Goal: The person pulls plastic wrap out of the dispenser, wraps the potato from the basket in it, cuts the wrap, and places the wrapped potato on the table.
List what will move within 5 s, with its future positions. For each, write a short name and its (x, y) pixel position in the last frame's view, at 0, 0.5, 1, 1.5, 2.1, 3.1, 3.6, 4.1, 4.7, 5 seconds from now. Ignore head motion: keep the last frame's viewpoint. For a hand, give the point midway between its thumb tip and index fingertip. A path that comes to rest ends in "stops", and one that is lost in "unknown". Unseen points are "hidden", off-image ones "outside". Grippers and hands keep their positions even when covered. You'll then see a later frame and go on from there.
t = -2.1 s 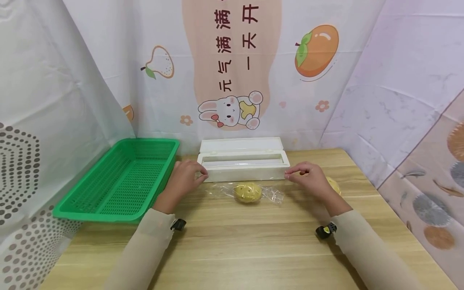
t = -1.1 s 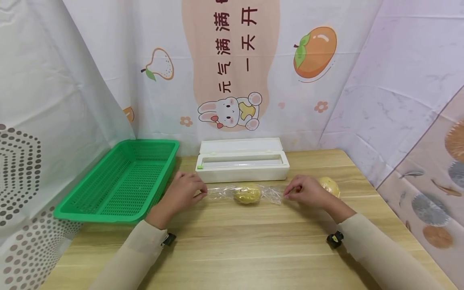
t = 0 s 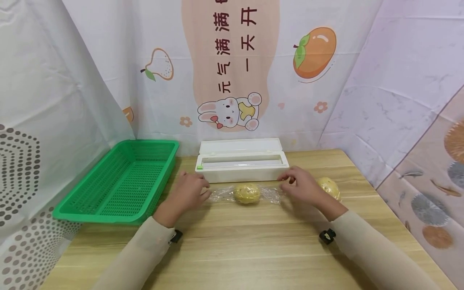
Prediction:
yellow potato: (246, 193) (246, 193) (246, 193) (246, 195) (246, 198) (247, 199) (247, 200) (248, 204) (247, 217) (248, 217)
sheet of clear plastic wrap: (246, 194) (247, 194) (246, 194) (246, 195) (246, 198) (247, 200) (246, 201) (248, 206) (247, 219) (247, 219)
left hand: (208, 193) (228, 195) (229, 201) (225, 198) (227, 203) (237, 210) (235, 206) (236, 200) (241, 211) (242, 211)
right hand: (278, 186) (260, 194) (259, 196) (259, 198) (260, 200) (254, 189) (251, 193) (251, 202) (252, 215) (248, 202)

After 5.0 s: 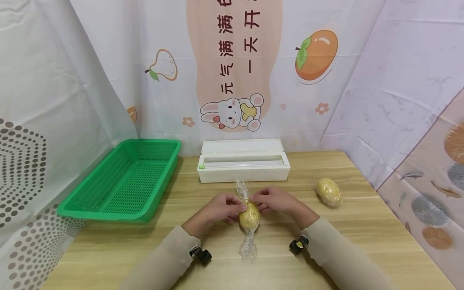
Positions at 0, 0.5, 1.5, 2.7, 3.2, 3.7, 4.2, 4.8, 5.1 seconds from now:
right hand: (250, 201) (243, 199) (244, 201) (251, 207) (250, 213) (248, 207) (249, 204) (252, 227) (251, 235)

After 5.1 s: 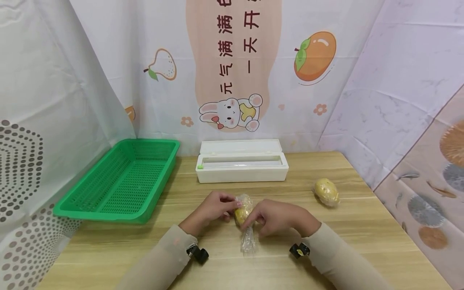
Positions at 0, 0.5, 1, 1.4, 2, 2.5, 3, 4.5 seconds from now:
right hand: (250, 235) (249, 234) (246, 230) (245, 221) (247, 215) (243, 209) stops

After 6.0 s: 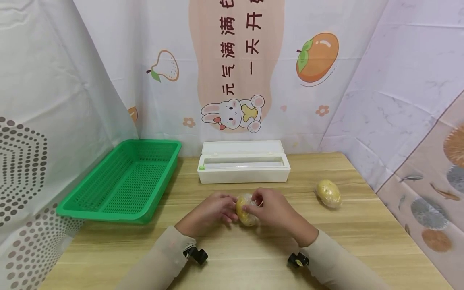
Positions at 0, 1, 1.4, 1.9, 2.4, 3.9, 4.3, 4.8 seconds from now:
yellow potato: (247, 211) (244, 207) (245, 205) (244, 209) (246, 211) (246, 210) (249, 209) (259, 206)
sheet of clear plastic wrap: (247, 211) (244, 207) (245, 205) (244, 209) (246, 211) (246, 210) (249, 209) (259, 206)
left hand: (235, 205) (236, 199) (236, 198) (236, 203) (238, 207) (241, 205) (243, 204) (254, 201)
right hand: (247, 208) (244, 206) (248, 201) (246, 208) (248, 206) (335, 179) (336, 184) (335, 187)

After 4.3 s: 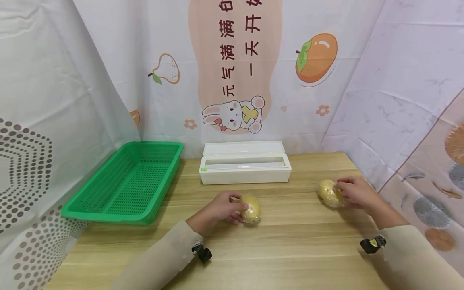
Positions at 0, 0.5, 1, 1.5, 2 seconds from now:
yellow potato: (250, 209) (260, 206) (273, 202) (291, 198) (308, 196)
sheet of clear plastic wrap: (250, 209) (260, 206) (273, 202) (291, 198) (308, 196)
left hand: (245, 204) (255, 201) (269, 198) (288, 194) (302, 191)

